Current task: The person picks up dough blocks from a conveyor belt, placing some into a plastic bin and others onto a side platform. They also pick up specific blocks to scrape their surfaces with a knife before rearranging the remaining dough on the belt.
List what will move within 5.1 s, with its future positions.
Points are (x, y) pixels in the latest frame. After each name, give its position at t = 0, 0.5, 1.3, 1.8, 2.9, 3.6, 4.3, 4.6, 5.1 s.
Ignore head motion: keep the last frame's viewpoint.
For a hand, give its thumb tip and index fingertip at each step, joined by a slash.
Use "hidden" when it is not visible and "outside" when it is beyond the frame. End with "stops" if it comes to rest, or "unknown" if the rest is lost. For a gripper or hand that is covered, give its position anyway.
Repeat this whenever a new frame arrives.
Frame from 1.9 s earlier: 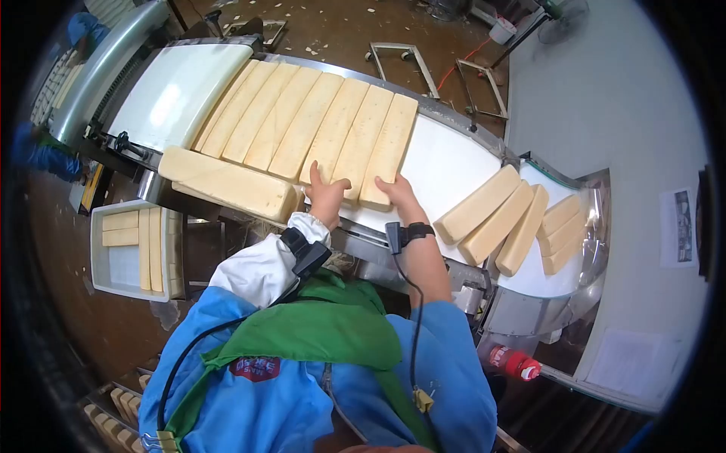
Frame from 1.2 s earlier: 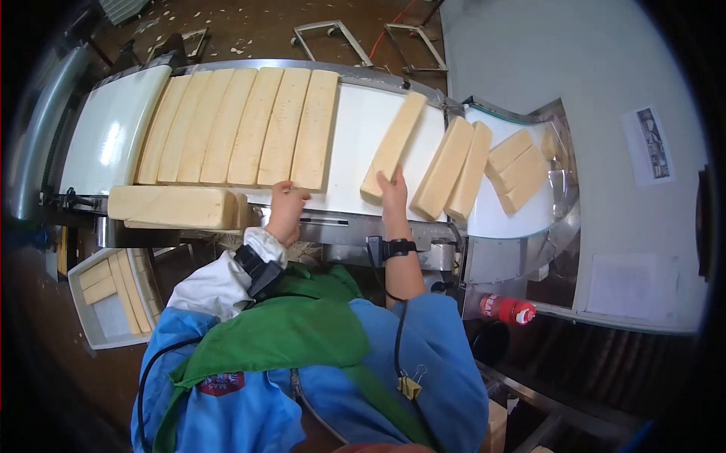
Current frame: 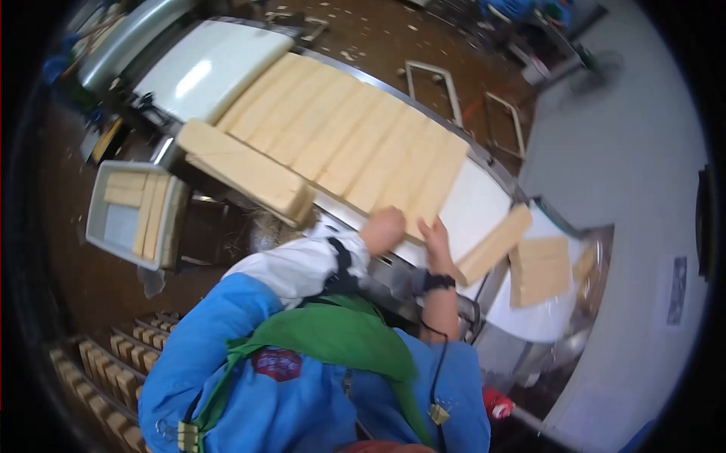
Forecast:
long pale dough block: (415, 173) (369, 149) stops
long pale dough block: (439, 187) (393, 163) stops
long pale dough block: (495, 245) (490, 234) (432, 188) stops
long pale dough block: (542, 249) (542, 249) (544, 236) (528, 249) (443, 196) stops
long pale dough block: (542, 271) (542, 271) (542, 271) (542, 271) (509, 268) (461, 223) (461, 210) stops
long pale dough block: (541, 293) (541, 293) (541, 293) (541, 293) (541, 293) (541, 293) (541, 293) (541, 293) (509, 246)
left hand: (397, 235)/(394, 230) (390, 226)/(396, 222) (395, 228)/(401, 217) (394, 228)/(404, 212) (380, 236)/(378, 225) (337, 274)/(341, 269) (290, 225)/(287, 222) (285, 238)/(282, 235) (275, 260)/(274, 262)
right hand: (419, 219)/(422, 211) (467, 248)/(478, 246) (507, 211)/(529, 219) (488, 270)/(517, 259) (485, 256)/(511, 261) (462, 243)/(458, 238) (456, 259)/(473, 256) (476, 283)/(491, 282) (486, 280)/(512, 286)

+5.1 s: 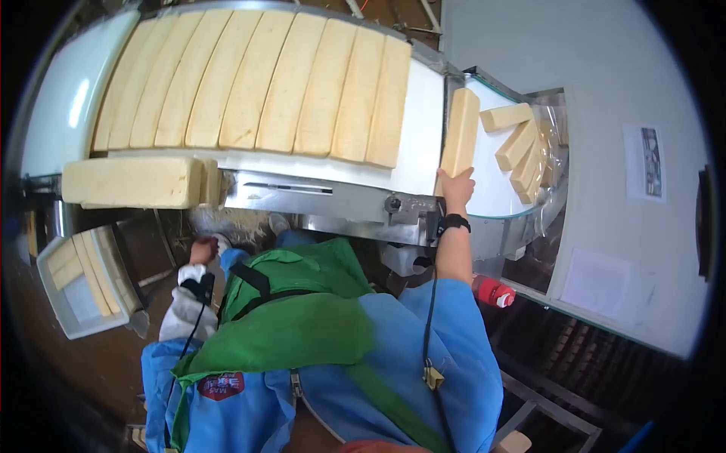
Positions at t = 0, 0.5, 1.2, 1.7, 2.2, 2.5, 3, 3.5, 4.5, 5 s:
long pale dough block: (459, 133) (426, 122) (415, 113) stops
left hand: (217, 239)/(218, 241) (205, 238)/(206, 239) (204, 260)/(204, 261) (194, 273)/(195, 274) (193, 261)/(197, 265) (196, 262)/(196, 267) (179, 264)/(181, 268) (187, 266)/(188, 270) (202, 208)/(202, 204) (205, 209)/(203, 206)
right hand: (442, 171)/(472, 170) (433, 153)/(429, 143) (282, 158)/(282, 114) (249, 156)/(242, 114) (245, 189)/(245, 151) (260, 201)/(272, 161) (238, 205)/(243, 164) (235, 214)/(240, 170) (311, 258)/(319, 229) (321, 263)/(336, 237)

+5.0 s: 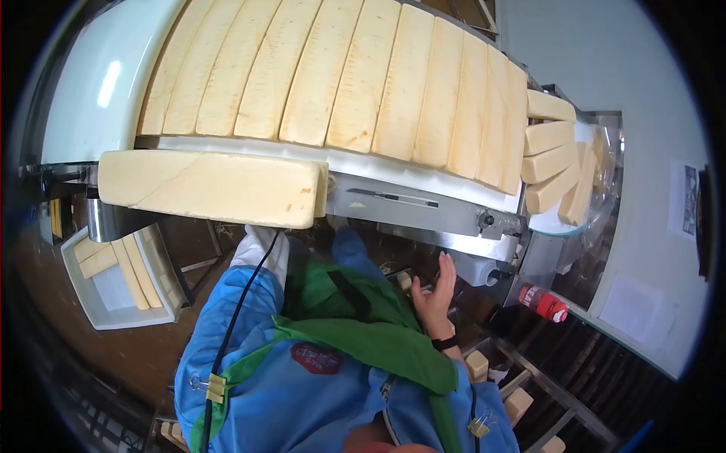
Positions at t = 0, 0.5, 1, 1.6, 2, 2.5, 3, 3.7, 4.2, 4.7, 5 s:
long pale dough block: (550, 106) (550, 106) (547, 105) (629, 14) (120, 371) (105, 296) (102, 285) stops
long pale dough block: (549, 137) (549, 137) (549, 137) (549, 137) (549, 137) (549, 137) (549, 137) (549, 137) (549, 137) (505, 110) (604, 120)
left hand: (269, 203)/(266, 199) (270, 229)/(270, 235) (272, 273)/(270, 272) (368, 328)/(370, 295) (110, 412)/(102, 380) (102, 298)/(106, 290) (119, 283)/(117, 278) (200, 278)/(200, 262) (323, 262)/(316, 243) (310, 260)/(298, 243) (305, 254)/(296, 242)
right hand: (420, 278)/(443, 255) (527, 173)/(544, 162) (528, 99)/(529, 86) unknown

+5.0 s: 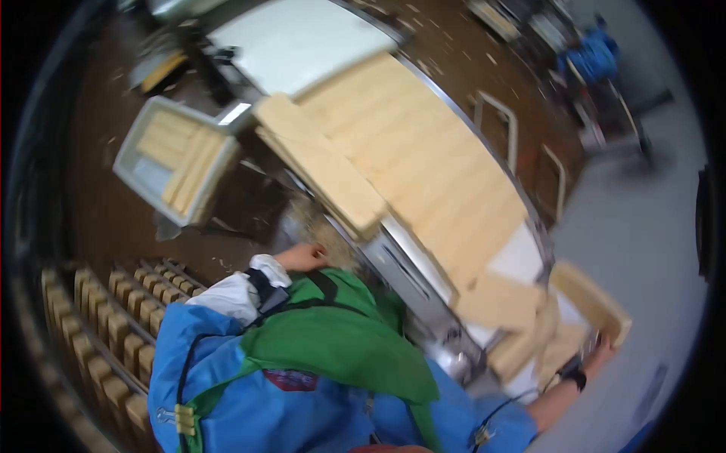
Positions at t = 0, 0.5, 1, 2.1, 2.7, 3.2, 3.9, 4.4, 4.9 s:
long pale dough block: (590, 300) (524, 389) (524, 389) (524, 389) (524, 389) (546, 376) (552, 386) hidden hidden
long pale dough block: (510, 291) (506, 287) (535, 282) (558, 348) (558, 348) (558, 348) hidden hidden hidden
long pale dough block: (496, 313) (496, 313) (496, 313) (510, 299) (554, 320) (550, 310) stops
long pale dough block: hidden hidden hidden (532, 315) (532, 315) (532, 315) (532, 315) (503, 306) (507, 269)
left hand: (325, 263)/(324, 255) (324, 268)/(321, 262) (326, 218)/(329, 223) (302, 255)/(302, 251) (313, 249)/(309, 249) (311, 252)/(310, 248) (321, 263)/(317, 260) (304, 261)/(301, 257) (290, 256)/(288, 257)
right hand: (605, 330)/(613, 326) (508, 304)/(521, 284) (534, 291)/(541, 277) (527, 317)/(546, 296) (523, 340)/(547, 338) (533, 387)/(549, 395) (553, 335)/(568, 337) (493, 333)/(518, 337) (484, 284)/(512, 288)

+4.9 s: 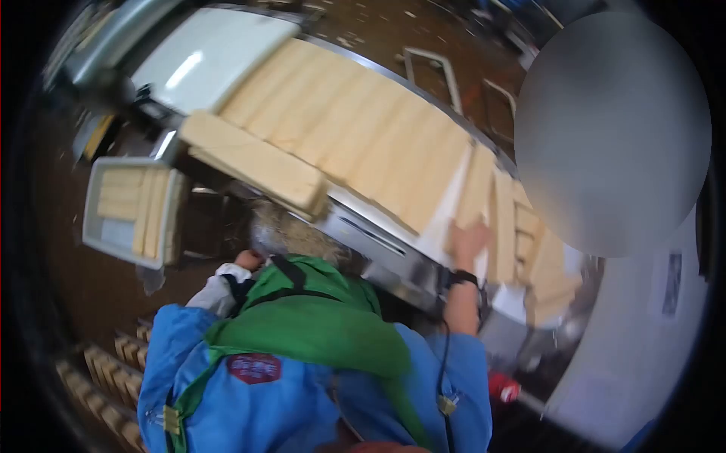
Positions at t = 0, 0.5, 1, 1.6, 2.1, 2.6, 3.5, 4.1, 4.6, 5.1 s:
long pale dough block: (473, 200) (461, 190) (448, 183) stops
long pale dough block: (503, 226) (503, 226) (488, 218) (479, 225) (474, 229) (476, 205) (393, 161) (174, 199) (134, 228) (128, 257)
left hand: (262, 259)/(261, 261) (265, 256)/(262, 255) (268, 261)/(266, 261) (281, 212)/(287, 218) (292, 209)/(296, 216) (286, 245)/(282, 247) (366, 211)/(388, 172) (171, 244)/(193, 178) (141, 271)/(157, 206) (131, 294)/(139, 237)
right hand: (455, 222)/(485, 218) (446, 222)/(446, 218) (484, 237)/(507, 251) (471, 238)/(494, 249) (469, 238)/(493, 245) (460, 231)/(485, 237) (419, 222)/(434, 184) (370, 209)/(380, 172) (345, 183)/(353, 152) (314, 163)/(321, 129)

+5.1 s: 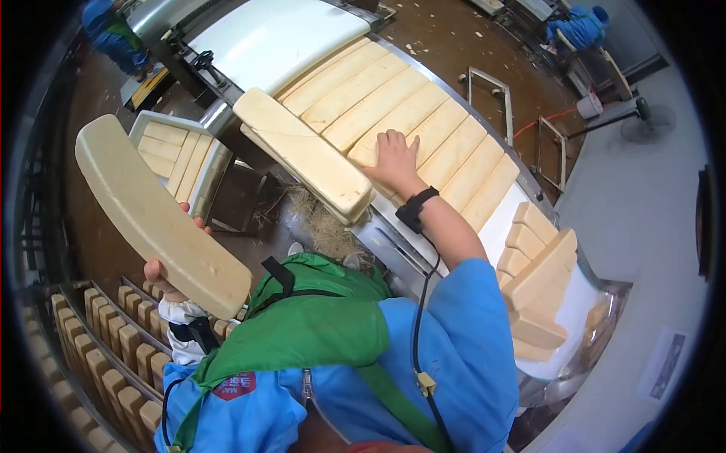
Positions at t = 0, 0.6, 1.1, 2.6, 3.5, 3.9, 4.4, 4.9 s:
long pale dough block: (541, 270) hidden hidden (531, 243) (519, 316) (539, 336) (565, 320) (565, 320)
long pale dough block: (157, 224) (142, 225) (126, 178) (150, 180) stops
long pale dough block: (505, 289) (505, 289) (505, 289) (505, 289) (489, 271) (488, 291) (492, 231) (451, 181)
left hand: (152, 262)/(171, 204) (159, 227)/(172, 219) (144, 177)/(143, 182) (264, 234)/(259, 230) (473, 270)/(496, 257) (479, 300)/(483, 284) (480, 280)/(495, 284) (453, 221)/(447, 225)
right hand: (364, 168)/(378, 136) (346, 158)/(332, 148) (454, 221)/(469, 208) (497, 259)/(524, 267) (513, 307)/(523, 328) (549, 338)/(550, 343) (535, 277)/(536, 257) (490, 200)/(508, 192)

